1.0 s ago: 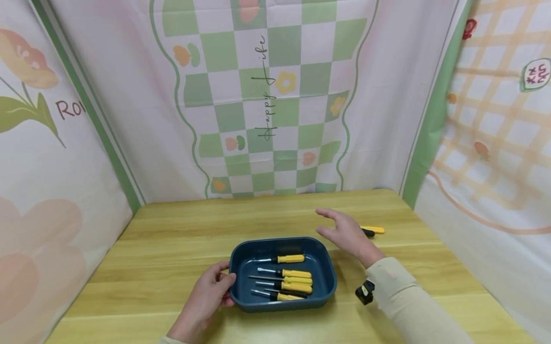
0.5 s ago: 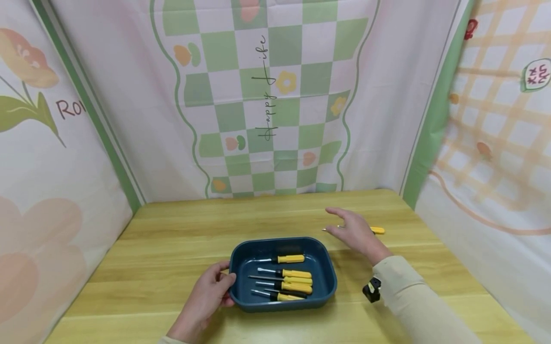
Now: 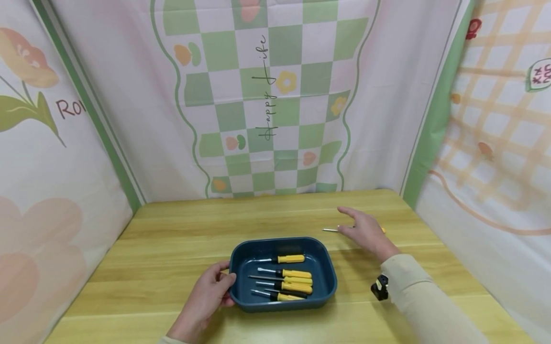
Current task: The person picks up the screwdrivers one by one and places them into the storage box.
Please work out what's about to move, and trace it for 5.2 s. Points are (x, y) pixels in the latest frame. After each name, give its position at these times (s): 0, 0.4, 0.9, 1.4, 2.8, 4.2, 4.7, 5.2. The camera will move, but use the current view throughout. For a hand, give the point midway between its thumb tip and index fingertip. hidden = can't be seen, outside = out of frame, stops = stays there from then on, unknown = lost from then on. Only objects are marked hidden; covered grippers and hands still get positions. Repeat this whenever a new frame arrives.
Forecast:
black-handled screwdriver: (334, 230) (334, 230) (334, 230) (334, 230) (352, 235) (349, 242) (346, 239) (344, 237)
right hand: (350, 217) (356, 219) (360, 223) (360, 225) (363, 233) (358, 240) (353, 239) (348, 235)

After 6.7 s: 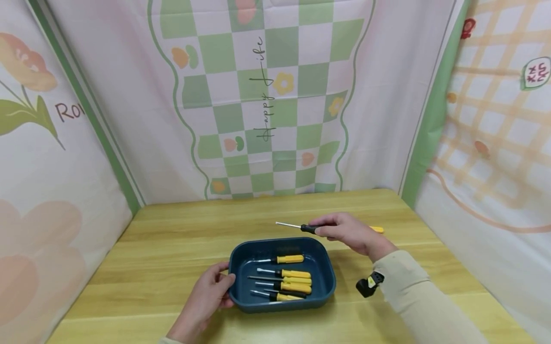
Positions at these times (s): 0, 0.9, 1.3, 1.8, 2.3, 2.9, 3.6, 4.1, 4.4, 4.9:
black-handled screwdriver: (308, 228) (292, 240) (289, 244) (286, 250) (284, 256) (284, 258) stops
right hand: (323, 228) (308, 237) (305, 242) (302, 247) (301, 253) stops

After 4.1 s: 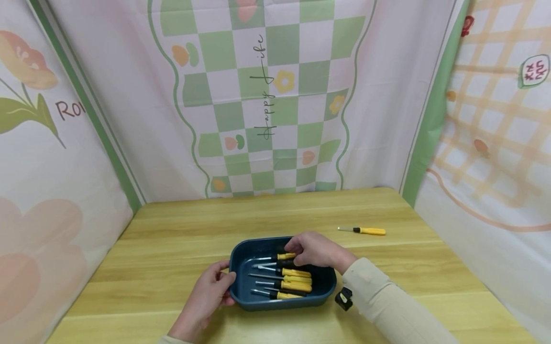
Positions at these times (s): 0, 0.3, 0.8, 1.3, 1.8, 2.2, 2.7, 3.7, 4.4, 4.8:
right hand: (301, 257) (301, 256) (300, 253) (300, 245) (303, 237) (311, 230) (322, 224) (346, 217) (360, 220) (365, 221)

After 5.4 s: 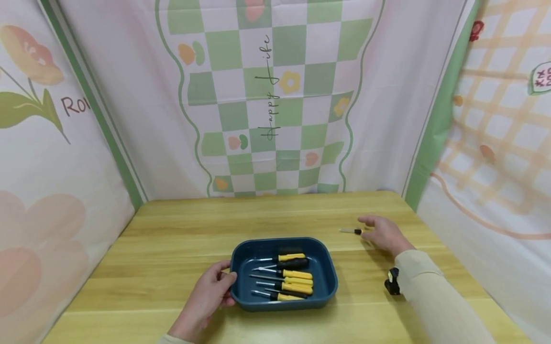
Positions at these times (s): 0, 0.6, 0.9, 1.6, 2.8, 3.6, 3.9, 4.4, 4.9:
yellow-handled screwdriver: (361, 231) (364, 233) (364, 234) (363, 236) (349, 231) (335, 225) (330, 224) (318, 226) (306, 232)
right hand: (371, 227) (373, 231) (375, 233) (376, 237) (361, 232) (346, 226) (340, 224) (329, 226) (317, 234)

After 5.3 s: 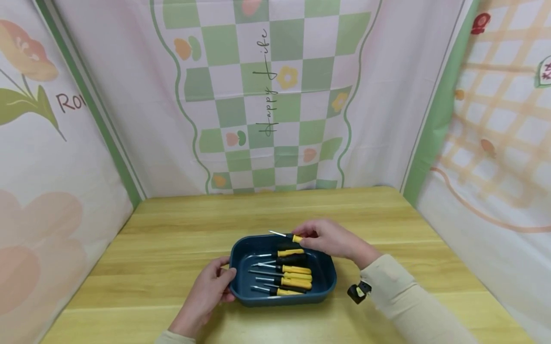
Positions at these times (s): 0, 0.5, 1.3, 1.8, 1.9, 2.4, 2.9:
yellow-handled screwdriver: (295, 238) (287, 251) (285, 267) stops
right hand: (307, 238) (300, 248) (298, 262) stops

